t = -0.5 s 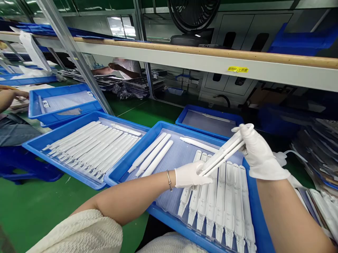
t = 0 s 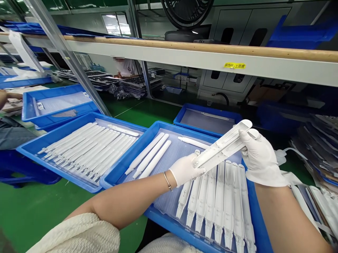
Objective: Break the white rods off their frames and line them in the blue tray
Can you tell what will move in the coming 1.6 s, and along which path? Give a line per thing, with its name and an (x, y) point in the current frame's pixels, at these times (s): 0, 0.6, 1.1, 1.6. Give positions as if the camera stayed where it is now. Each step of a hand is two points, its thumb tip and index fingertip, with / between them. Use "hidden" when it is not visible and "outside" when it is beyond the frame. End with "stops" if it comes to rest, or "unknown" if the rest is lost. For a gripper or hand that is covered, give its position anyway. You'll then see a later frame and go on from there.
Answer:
pair of white plastic rods: (224, 148) (227, 151) (211, 159) (181, 178)
left hand: (206, 170)/(199, 165) (204, 171)/(203, 166) (191, 138)/(191, 141) (187, 153)/(184, 153)
right hand: (239, 131)/(241, 137) (261, 126)/(249, 137) (222, 123)/(226, 132) unknown

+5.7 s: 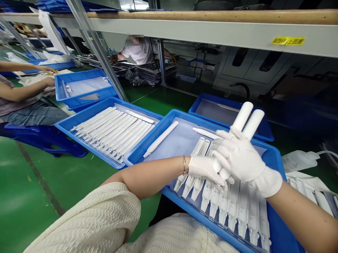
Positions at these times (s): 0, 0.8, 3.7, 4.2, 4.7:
pair of white plastic rods: (239, 139) (245, 141) hidden hidden (235, 151)

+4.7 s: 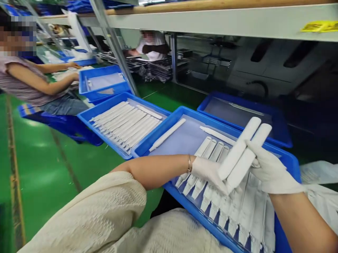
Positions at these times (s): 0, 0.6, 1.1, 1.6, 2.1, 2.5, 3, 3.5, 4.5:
pair of white plastic rods: (243, 154) (247, 146) (251, 147) (254, 144) (256, 151) (262, 151) (261, 148) (262, 150) (254, 144)
left hand: (226, 201)/(241, 195) (234, 194)/(240, 184) (230, 202)/(235, 190) (222, 197)/(232, 189) (219, 202)/(233, 196) (234, 197)/(242, 180) (235, 195)/(238, 179) (235, 194)/(238, 178) (228, 168)/(224, 158)
right hand: (246, 141)/(254, 156) (247, 146)/(244, 151) (259, 133)/(254, 137) (278, 131)/(256, 133) (258, 142)/(254, 138) (261, 138)/(261, 143) (270, 133)/(269, 137) (265, 136)/(259, 138) (248, 134)/(249, 143)

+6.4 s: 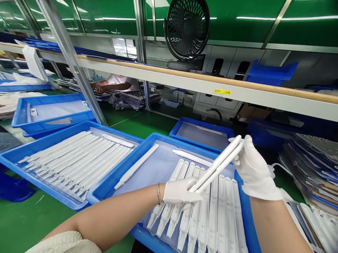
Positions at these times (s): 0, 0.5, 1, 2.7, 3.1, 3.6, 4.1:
pair of white plastic rods: (219, 164) (213, 159) (216, 159) hidden (161, 181) (160, 180) (161, 176)
left hand: (206, 201)/(200, 197) (199, 183)/(199, 175) (196, 180)/(197, 170) unknown
right hand: (244, 136)/(230, 141) (235, 146)/(233, 138) (255, 142)/(241, 145) (207, 161)/(209, 161) (213, 165)/(210, 165) stops

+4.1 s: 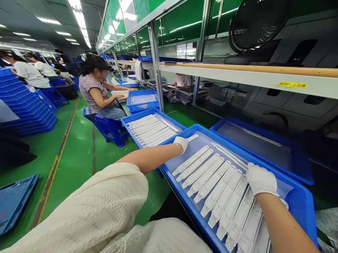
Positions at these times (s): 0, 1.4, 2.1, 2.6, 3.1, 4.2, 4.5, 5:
white plastic rod: (185, 142) (235, 157) (239, 168) (252, 167) (240, 148) (238, 139) (249, 144) (253, 146)
white plastic rod: (232, 157) (249, 184) (247, 190) (263, 190) (252, 161) (263, 153) (268, 162) (269, 163)
left hand: (181, 148)/(192, 135) (246, 161)/(248, 169) (242, 192)/(256, 196) (240, 212)/(252, 220) (242, 192)/(247, 193) (235, 191)/(246, 191) (234, 198)/(245, 196) unknown
right hand: (253, 171)/(251, 171) (276, 152)/(274, 155) (263, 154)/(272, 168) unknown

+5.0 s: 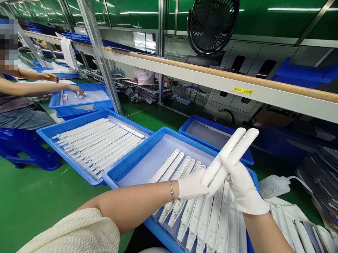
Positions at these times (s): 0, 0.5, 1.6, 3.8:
white plastic rod: (223, 157) (224, 155) (230, 155) (234, 163)
white plastic rod: (233, 162) (229, 164) (236, 159) (240, 167)
right hand: (222, 157)/(222, 161) (224, 156)/(221, 158) (215, 162)/(215, 159) (291, 138)/(248, 143)

